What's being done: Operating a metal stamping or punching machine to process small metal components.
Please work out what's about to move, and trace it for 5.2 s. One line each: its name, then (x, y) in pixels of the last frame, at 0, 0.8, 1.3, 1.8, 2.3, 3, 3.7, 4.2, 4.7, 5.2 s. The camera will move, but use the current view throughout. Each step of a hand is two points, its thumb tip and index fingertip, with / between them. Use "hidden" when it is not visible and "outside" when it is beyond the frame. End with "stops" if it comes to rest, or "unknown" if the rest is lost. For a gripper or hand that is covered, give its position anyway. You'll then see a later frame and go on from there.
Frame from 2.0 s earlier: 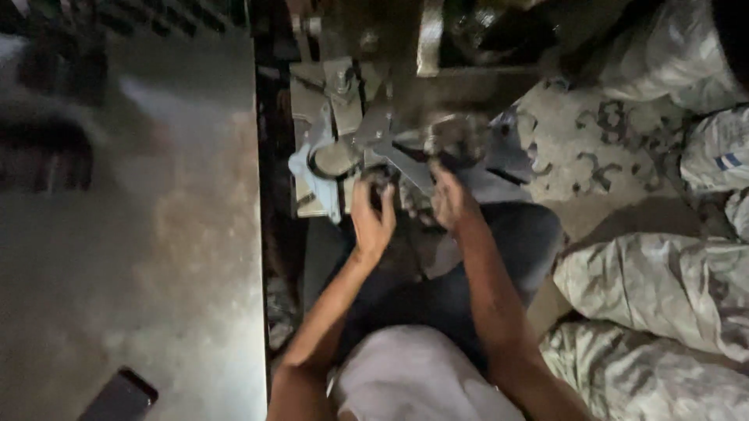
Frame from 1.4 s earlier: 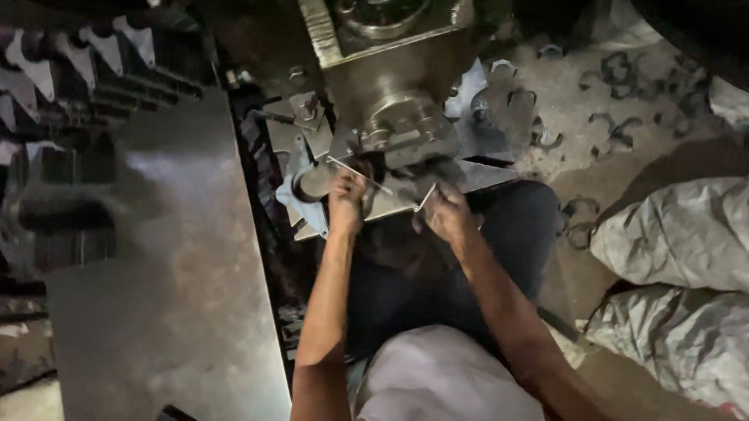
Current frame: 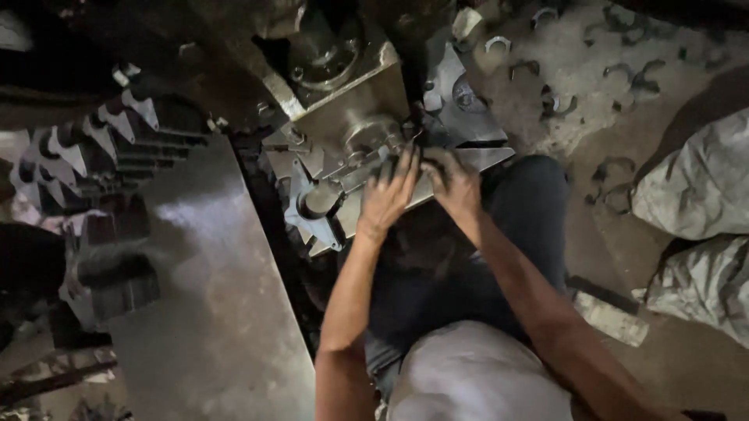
grey metal plate with curved notch: (396, 157) (393, 143) (393, 146) (419, 145) (500, 151) hidden hidden hidden hidden hidden
grey metal plate with curved notch: (295, 212) (295, 212) (295, 212) (306, 202) (338, 217) (355, 181) (389, 182) (389, 164) (407, 168) (407, 171)
left hand: (412, 174)/(416, 152) (371, 178)/(371, 174) (372, 181)/(372, 178) (306, 217)/(287, 210) (341, 206)/(329, 205) (367, 197)/(374, 206) (391, 189)/(385, 164) (391, 182)/(382, 170) (396, 196)/(394, 183) (405, 196)/(403, 186)
right hand: (426, 164)/(431, 149) (435, 157)/(430, 142) (427, 154)/(419, 141) (421, 154)/(427, 149) (496, 156)/(498, 163) (394, 191)/(396, 210) (421, 173)/(414, 178) (420, 202)/(410, 197) (422, 190)/(407, 189) (410, 174)/(435, 118)

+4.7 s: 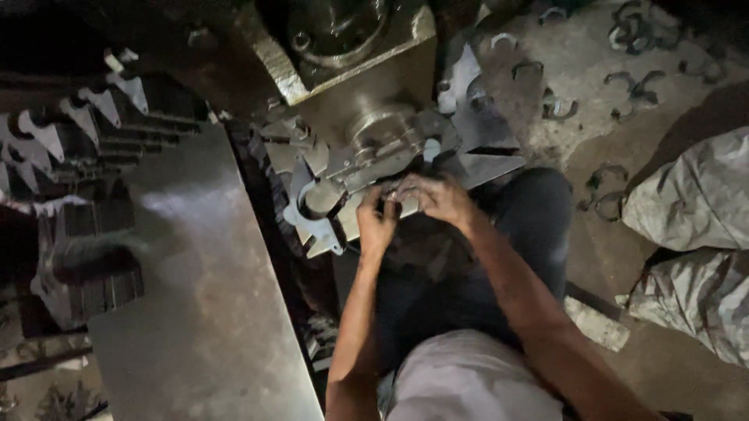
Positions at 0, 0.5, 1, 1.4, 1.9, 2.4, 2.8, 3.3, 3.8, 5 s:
grey metal plate with curved notch: (404, 171) (405, 176) (394, 147) (374, 143) (379, 142) (406, 152) (495, 129) hidden hidden hidden
grey metal plate with curved notch: (294, 212) (294, 212) (294, 212) (294, 212) (294, 212) (294, 212) (299, 209) (365, 208) (353, 193) (394, 157)
left hand: (390, 197)/(390, 184) (400, 198)/(399, 188) (395, 171)/(387, 157) (367, 188)/(355, 178) (365, 181)/(363, 178) (336, 193)/(309, 180) (270, 207)/(276, 216) (363, 198)/(366, 207) (366, 215)/(368, 219) (385, 182)/(386, 174)
right hand: (417, 193)/(402, 191) (408, 177)/(436, 123) (415, 177)/(421, 154) (416, 166)/(414, 142) (430, 155)/(421, 141) (411, 163)/(426, 146) (502, 122)/(494, 123) (393, 213)/(389, 229) (387, 199)/(392, 217) (416, 185)/(408, 178)

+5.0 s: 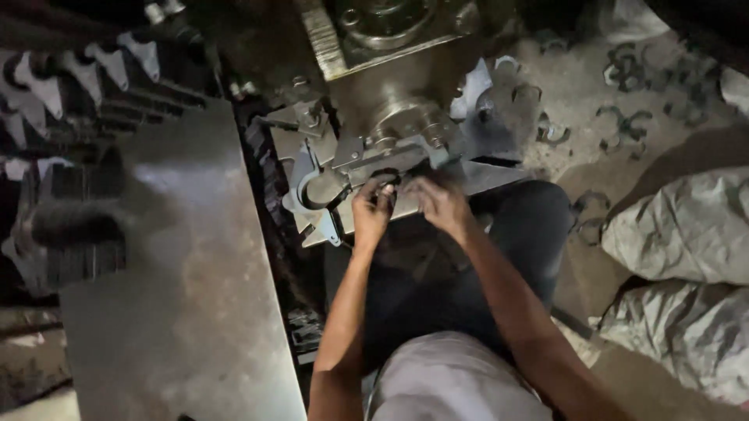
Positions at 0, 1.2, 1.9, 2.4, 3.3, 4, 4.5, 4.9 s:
grey metal plate with curved notch: (404, 161) (413, 149) (401, 153) (418, 165) hidden hidden hidden hidden
grey metal plate with curved notch: (293, 200) (293, 200) (293, 200) (293, 200) (381, 216) (375, 191) (402, 187) (404, 174)
left hand: (392, 185)/(393, 178) (420, 176)/(423, 150) (370, 196)/(371, 192) (371, 199)/(356, 190) (380, 214)/(377, 218) (380, 209)/(382, 213) (389, 199)/(388, 185) (396, 190)/(394, 194)
right hand: (422, 191)/(415, 184) (430, 183)/(434, 162) (433, 171)/(426, 157) (429, 176)/(442, 165) (412, 234)/(417, 254) (405, 204)/(403, 216) (441, 184)/(427, 184) (430, 213)/(419, 213)

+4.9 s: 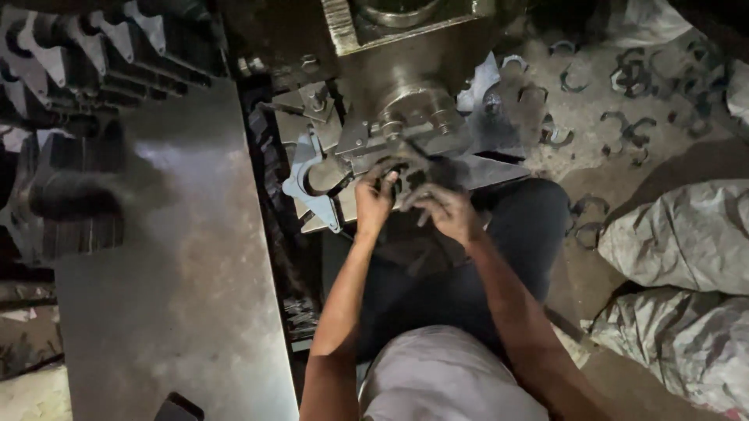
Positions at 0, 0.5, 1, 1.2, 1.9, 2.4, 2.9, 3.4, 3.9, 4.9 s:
grey metal plate with curved notch: (404, 158) (433, 158) (429, 174) (425, 155) (405, 132) (402, 134) (435, 150) (508, 150) hidden hidden
grey metal plate with curved notch: (294, 185) (294, 185) (294, 185) (294, 185) (294, 185) (294, 185) (307, 174) (304, 174) (373, 189) (404, 179)
left hand: (395, 174)/(392, 179) (409, 183)/(411, 173) (419, 194)/(422, 180) (424, 172)/(439, 148) (385, 175)/(378, 167) (377, 174)/(376, 171) (337, 184)/(307, 166) (293, 185)/(290, 194) (378, 189)/(373, 201) (396, 197)/(385, 189)
right hand: (427, 198)/(416, 198) (430, 182)/(423, 176) (427, 166)/(452, 119) (451, 157)/(456, 147) (443, 156)/(436, 139) (439, 154)/(437, 141) (422, 165)/(440, 144) (504, 153)/(494, 167) (415, 213)/(404, 228) (437, 170)/(432, 188)

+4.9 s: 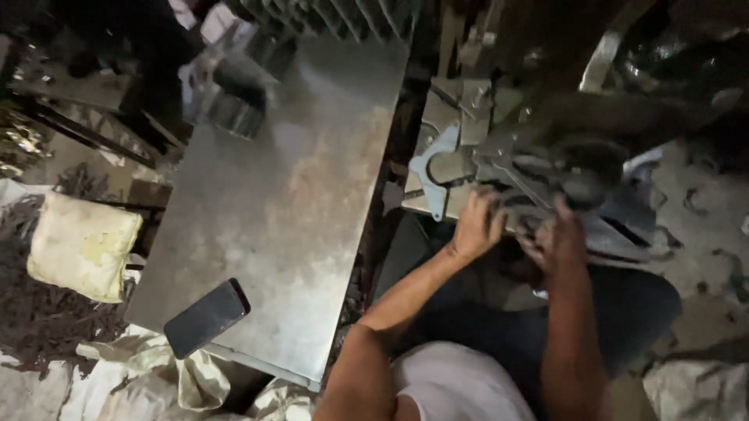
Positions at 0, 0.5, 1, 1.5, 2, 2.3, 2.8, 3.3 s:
grey metal plate with curved notch: (521, 187) (528, 169) (549, 139) (555, 152) (566, 142) (574, 130) (557, 138) (551, 157)
left hand: (504, 200)/(498, 187) (509, 152)/(514, 133) (514, 163)/(521, 158) (515, 168)/(518, 162) (539, 160)/(565, 142) (525, 159)/(529, 133) (498, 157)/(501, 152) (470, 155)/(466, 139)
right hand: (556, 195)/(539, 209) (568, 209)/(562, 211) (532, 185)/(535, 170) (541, 181)/(536, 166) (553, 175)/(568, 165) (546, 175)/(571, 158) (569, 175)/(570, 159) (550, 178)/(572, 171)

